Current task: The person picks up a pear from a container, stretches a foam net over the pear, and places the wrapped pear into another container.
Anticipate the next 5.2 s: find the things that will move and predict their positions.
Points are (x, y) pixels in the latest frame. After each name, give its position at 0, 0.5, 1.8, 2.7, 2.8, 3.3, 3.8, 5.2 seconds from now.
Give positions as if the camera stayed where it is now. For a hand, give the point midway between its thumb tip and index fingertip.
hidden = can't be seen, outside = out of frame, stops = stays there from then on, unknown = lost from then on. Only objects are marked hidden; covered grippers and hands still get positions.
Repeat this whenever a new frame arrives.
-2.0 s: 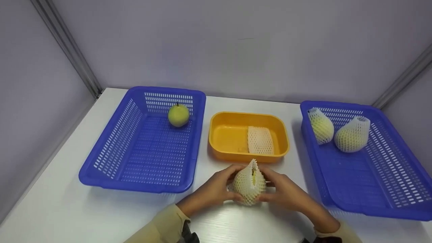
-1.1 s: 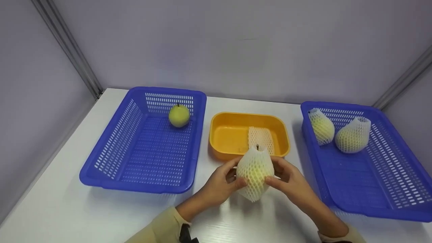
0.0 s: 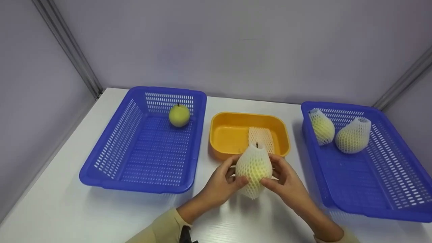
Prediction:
pear in white foam net: (254, 170) (254, 164) (254, 166) (254, 163) stops
left hand: (248, 163) (242, 156) (246, 161) (244, 159) (242, 158) stops

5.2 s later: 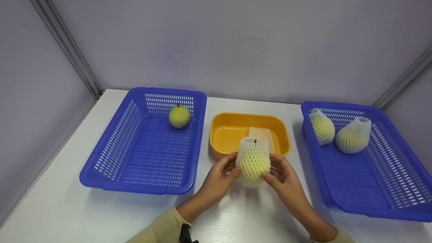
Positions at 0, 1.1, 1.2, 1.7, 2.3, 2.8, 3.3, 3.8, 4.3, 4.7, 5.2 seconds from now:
pear in white foam net: (253, 163) (257, 171) (257, 171) (256, 170) (258, 171) (259, 172) (265, 172) (295, 163) (341, 142) (362, 125) (342, 139)
left hand: (242, 158) (249, 167) (248, 168) (248, 165) (249, 164) (250, 163) (245, 162) (270, 177) (328, 201) (333, 202) (333, 201)
right hand: (263, 162) (259, 168) (259, 169) (260, 168) (261, 166) (262, 165) (267, 164) (298, 156) (344, 139) (359, 121) (340, 138)

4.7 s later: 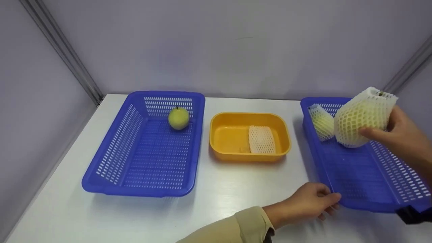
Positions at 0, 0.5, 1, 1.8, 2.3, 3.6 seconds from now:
pear in white foam net: (362, 119) (343, 134) (331, 146) (331, 145) (332, 146) hidden
left hand: (335, 198) (335, 197) (335, 198) (334, 198) (335, 198) (216, 86)
right hand: (359, 116) (341, 133) (327, 147) (326, 148) (330, 144) (295, 123)

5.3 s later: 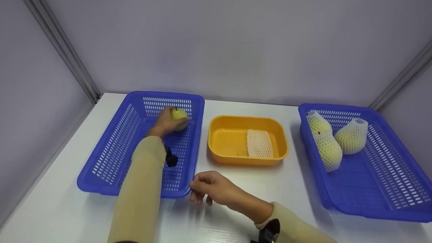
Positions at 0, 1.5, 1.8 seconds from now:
yellow-green pear: (178, 119) (180, 117) (180, 109)

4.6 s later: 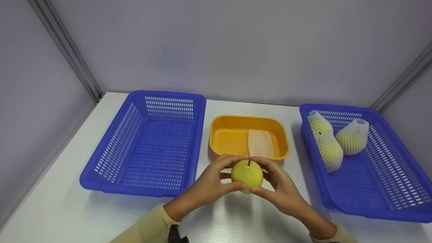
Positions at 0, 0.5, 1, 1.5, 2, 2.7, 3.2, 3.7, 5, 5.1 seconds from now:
left hand: (247, 169) (246, 174) (246, 175) (245, 173) (242, 165) (227, 156) stops
right hand: (250, 171) (249, 177) (248, 178) (249, 176) (250, 173) (250, 174) (258, 167) (263, 146) (264, 151) (264, 151)

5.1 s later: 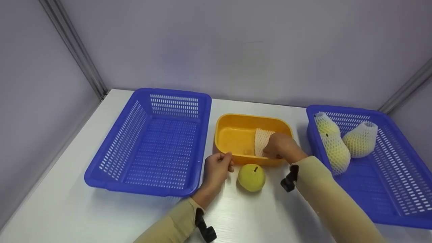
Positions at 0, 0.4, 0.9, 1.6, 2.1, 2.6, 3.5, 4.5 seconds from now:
white foam net sleeve: (265, 142) (263, 142) (264, 136) (267, 121) (260, 138) (268, 158) (251, 173) (258, 165)
left hand: (232, 156) (233, 156) (232, 155) (235, 156) (242, 154) (250, 159) (249, 158) (242, 163)
right hand: (270, 152) (269, 151) (269, 140) (274, 130) (265, 145) (267, 155) (262, 158) (266, 165)

